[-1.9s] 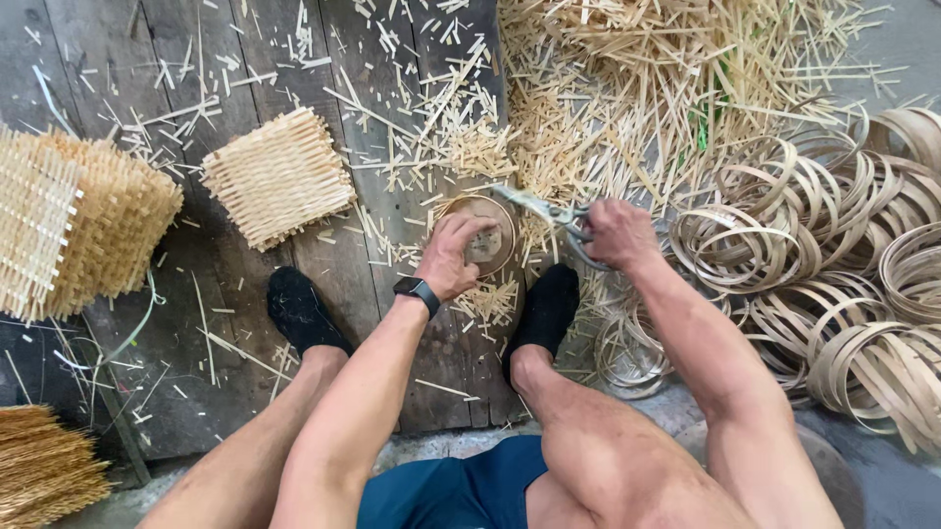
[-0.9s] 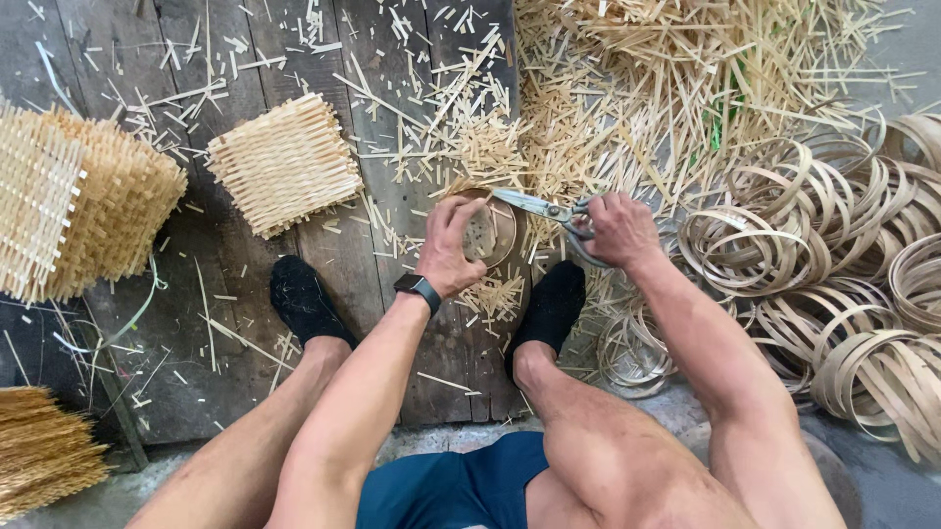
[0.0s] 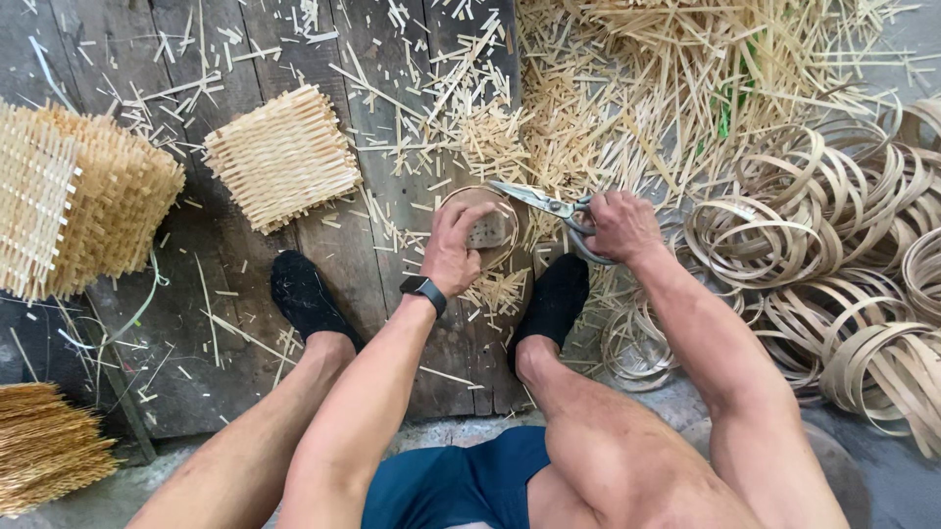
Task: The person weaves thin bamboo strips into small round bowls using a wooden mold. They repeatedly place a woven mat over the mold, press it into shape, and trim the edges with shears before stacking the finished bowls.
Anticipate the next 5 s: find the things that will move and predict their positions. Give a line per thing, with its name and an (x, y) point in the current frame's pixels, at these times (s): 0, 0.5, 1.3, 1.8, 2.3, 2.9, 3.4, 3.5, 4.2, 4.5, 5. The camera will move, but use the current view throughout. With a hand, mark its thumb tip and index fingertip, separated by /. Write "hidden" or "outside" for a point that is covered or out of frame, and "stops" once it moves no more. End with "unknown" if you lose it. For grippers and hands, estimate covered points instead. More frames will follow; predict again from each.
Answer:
metal shears: (560, 210) (587, 179) (623, 175) stops
round wooden mold with handle: (482, 228) (478, 223) (492, 254) (484, 226) (483, 223) (510, 248) (514, 247) (520, 249) (481, 226) stops
small woven bamboo bowl: (478, 226) (478, 218) (491, 256) (484, 228) (483, 228) (502, 231) (437, 244) (421, 170) hidden hidden hidden
woven bamboo mat: (282, 157) (282, 157) (282, 157) (282, 157) (282, 157) (282, 157) (282, 157) (282, 157) (282, 157) (288, 152) (263, 126)
left hand: (465, 252)/(487, 207) (469, 227)/(451, 180) (477, 209)/(479, 208) (461, 243)/(468, 241) (466, 244)/(467, 236) (493, 218)/(491, 207) (420, 186)/(418, 189) (370, 136)/(371, 143) (452, 211)/(448, 198) (324, 187)/(304, 148) (290, 158)/(294, 162)
right hand: (588, 225)/(603, 212) (599, 200)/(619, 198) (520, 228)/(521, 233) (519, 227)/(518, 234) (506, 245)/(507, 249) (495, 251)/(502, 239) (524, 248)/(518, 254) (533, 247)/(525, 256) (503, 224)/(497, 222) (502, 227)/(500, 224) (538, 217)/(532, 225)

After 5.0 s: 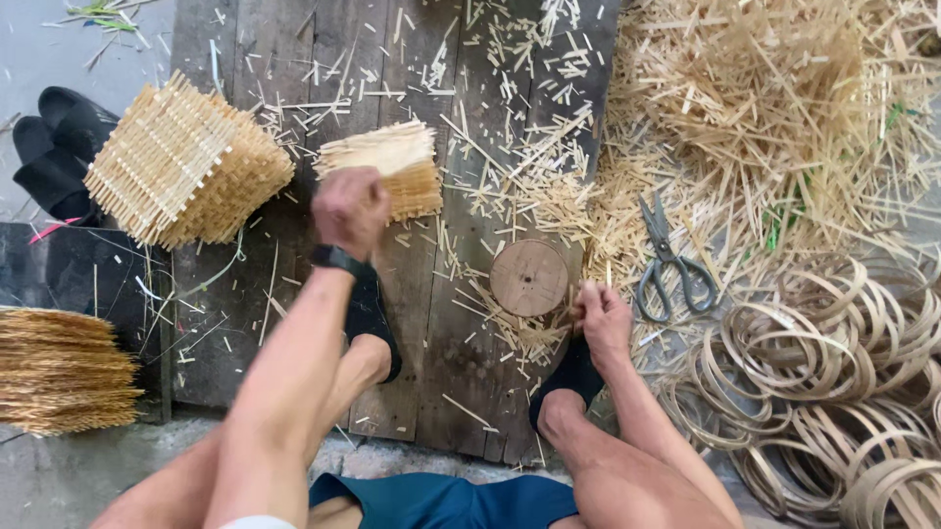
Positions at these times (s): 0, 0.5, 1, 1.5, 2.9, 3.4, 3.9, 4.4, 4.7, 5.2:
woven bamboo mat: (376, 156) (530, 280) (525, 275) (524, 270) (546, 263) stops
thin bamboo hoop: hidden hidden hidden hidden (670, 398) (625, 400) (602, 398) (534, 299) (546, 290) (551, 290)
left hand: (386, 186)/(389, 190) (500, 288)/(487, 263) (488, 276)/(476, 261) (489, 274)/(482, 261) (629, 311)/(654, 304) (580, 284)/(596, 304) (564, 260)/(562, 330) (487, 216)/(508, 235) (494, 222)/(496, 246) (514, 232)/(504, 256)
right hand: (586, 283)/(576, 290) (567, 284)/(576, 278) (564, 281)/(572, 284) (567, 278)/(579, 276) (704, 336)/(707, 319) (612, 351)/(610, 326) (596, 333)/(591, 330) (560, 348)/(559, 346) (618, 244)/(601, 267) (595, 251)/(611, 283)

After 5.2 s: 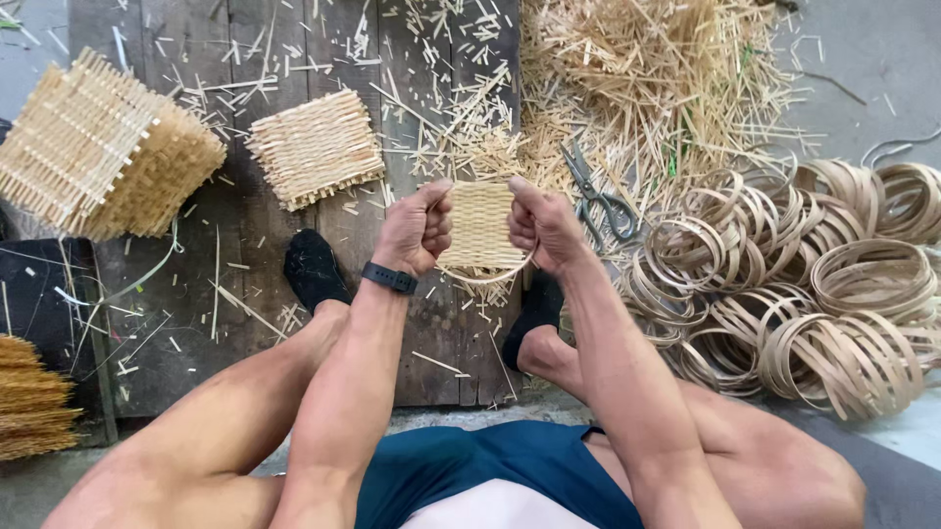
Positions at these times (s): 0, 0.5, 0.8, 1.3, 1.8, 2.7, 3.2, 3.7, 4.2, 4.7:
left hand: (442, 182)/(436, 206) (435, 220)/(432, 208) (436, 220)/(431, 211) (434, 220)/(433, 208) (456, 195)/(449, 195) (483, 172)/(478, 174) (484, 172)/(478, 176) (478, 185)/(476, 179) (471, 186)/(473, 179) (469, 187)/(471, 182)
right hand: (515, 188)/(533, 216) (507, 220)/(514, 215) (507, 220)/(514, 215) (509, 219)/(514, 216) (515, 223)/(519, 219) (490, 261)/(488, 262) (486, 263)/(480, 262) (506, 229)/(517, 233) (499, 227)/(507, 235) (502, 227)/(513, 229)

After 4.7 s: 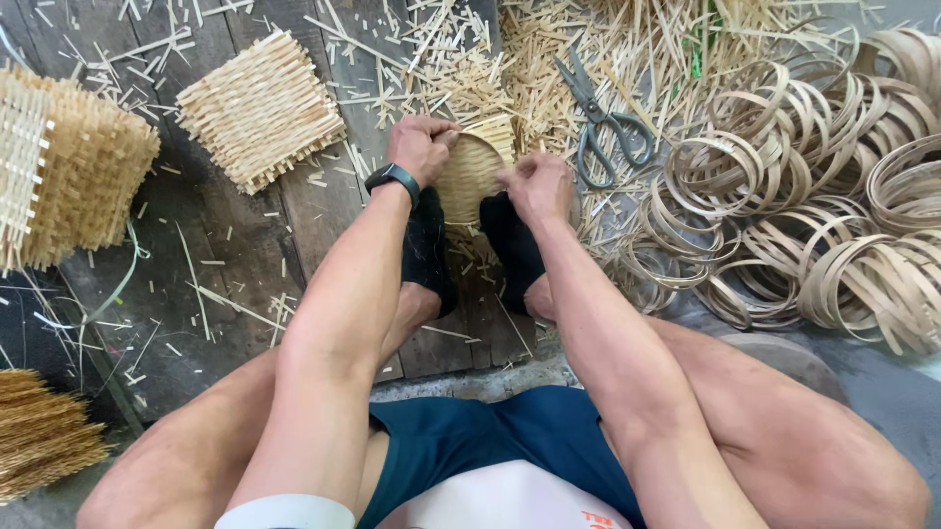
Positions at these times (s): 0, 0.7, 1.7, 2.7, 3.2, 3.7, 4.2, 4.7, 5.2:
round wooden mold with handle: hidden hidden (558, 213) (558, 213) (558, 213) (558, 213) (558, 213) (458, 153) (449, 167)
woven bamboo mat: (469, 173) (472, 172) (468, 168) (470, 173) (470, 171) (468, 182) (456, 176) (451, 166) (440, 153)
thin bamboo hoop: (466, 178) (467, 178) (463, 175) (464, 179) (465, 177) (468, 181) (456, 176) (451, 169) (444, 159)
left hand: (452, 136)/(454, 128) (456, 135)/(457, 124) (456, 126)/(453, 123) (463, 126)/(458, 129) (477, 127)/(458, 132) (464, 129)/(454, 137) (418, 144)/(418, 147) (427, 195)/(439, 185) (470, 192)/(442, 137)
right hand: (500, 180)/(513, 179) (497, 179)/(503, 185) (461, 218)/(460, 226) (506, 165)/(514, 163) (505, 170)/(507, 167) (492, 151)/(495, 150) (546, 99)/(549, 95) (672, 156)/(677, 154) (603, 171)/(616, 141)

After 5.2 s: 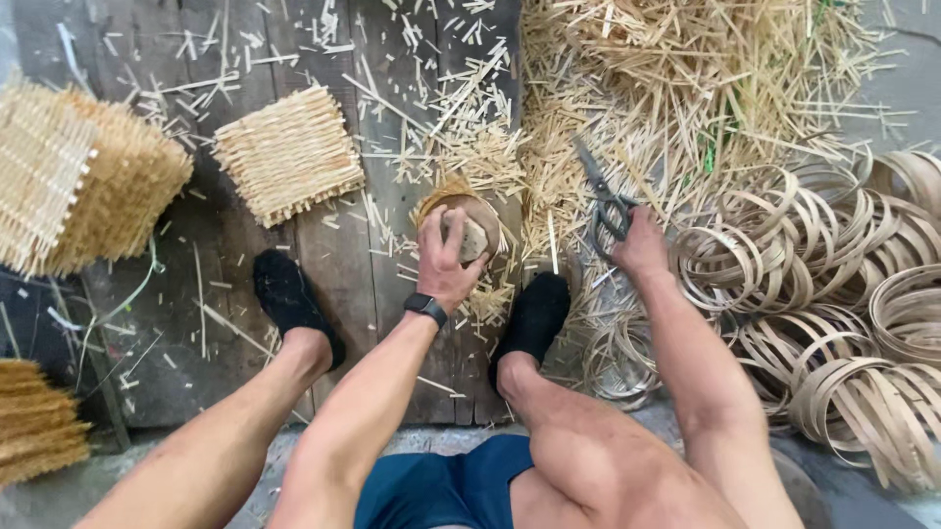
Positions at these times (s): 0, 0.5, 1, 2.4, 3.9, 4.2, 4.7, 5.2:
metal shears: (606, 198) (602, 260) (559, 240) (569, 246) (554, 252) (558, 249) (558, 249) (546, 248)
round wooden mold with handle: (468, 232) (478, 243) (479, 246) (480, 244) (479, 266) (476, 262) (476, 260) (483, 263)
woven bamboo mat: (460, 222) (473, 237) (479, 240) (477, 241) (477, 264) (474, 260) (473, 258) (479, 263)
thin bamboo hoop: (463, 228) (475, 240) (479, 241) (477, 244) (477, 264) (474, 260) (473, 258) (479, 263)
left hand: (484, 259)/(464, 210) (484, 257)/(459, 206) (466, 217)/(457, 204) (493, 268)/(457, 226) (493, 294)/(486, 241) (495, 287)/(466, 241) (476, 288)/(489, 250) (492, 298)/(501, 265)
right hand: (617, 246)/(634, 220) (585, 280)/(615, 275) (581, 256)/(595, 245) (583, 269)/(611, 247) (572, 267)/(600, 251) (587, 257)/(598, 249) (578, 260)/(596, 249) (573, 267)/(594, 243)

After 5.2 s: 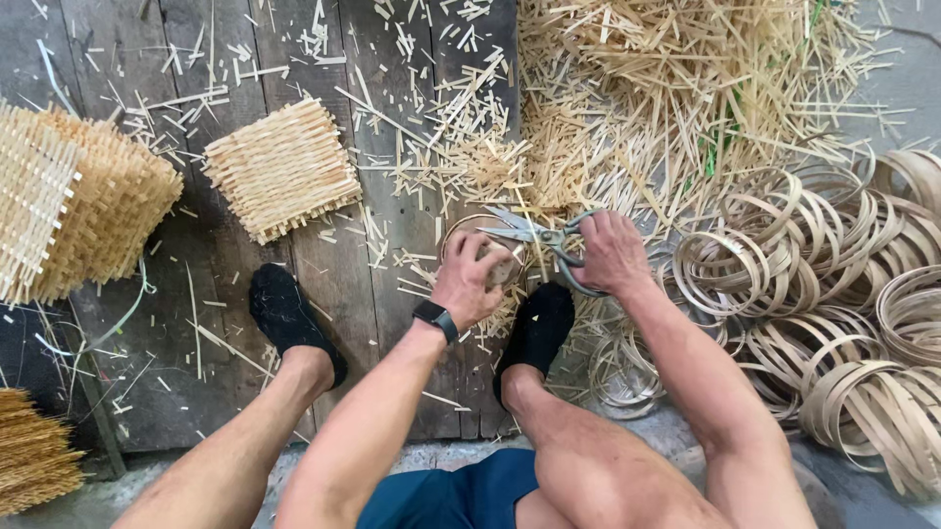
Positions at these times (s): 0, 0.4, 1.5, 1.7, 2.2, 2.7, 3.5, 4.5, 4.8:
metal shears: (548, 237) (552, 233) (598, 206) stops
round wooden mold with handle: (485, 253) (486, 252) (489, 254) (486, 246) (477, 249) (493, 273) (511, 292) (505, 283) (502, 282)
woven bamboo mat: (482, 251) (484, 250) (490, 253) (485, 252) (474, 254) (474, 256) (421, 248) (419, 225) outside
thin bamboo hoop: (482, 251) (484, 250) (490, 253) (485, 252) (474, 254) (474, 256) (421, 248) (419, 225) outside
left hand: (495, 287)/(504, 253) (493, 290)/(504, 257) (467, 225)/(465, 221) (449, 241)/(460, 239) (454, 263)/(458, 256) (465, 241)/(472, 235) (382, 209)/(412, 209) (395, 173)/(390, 178) (384, 122)/(394, 126)
right hand: (575, 256)/(596, 231) (572, 254)/(596, 232) (521, 231)/(522, 231) (521, 250)/(519, 259) (509, 256)/(512, 264) (484, 276)/(508, 250) (519, 296)/(519, 277) (519, 280)/(513, 280) (516, 275)/(508, 274)

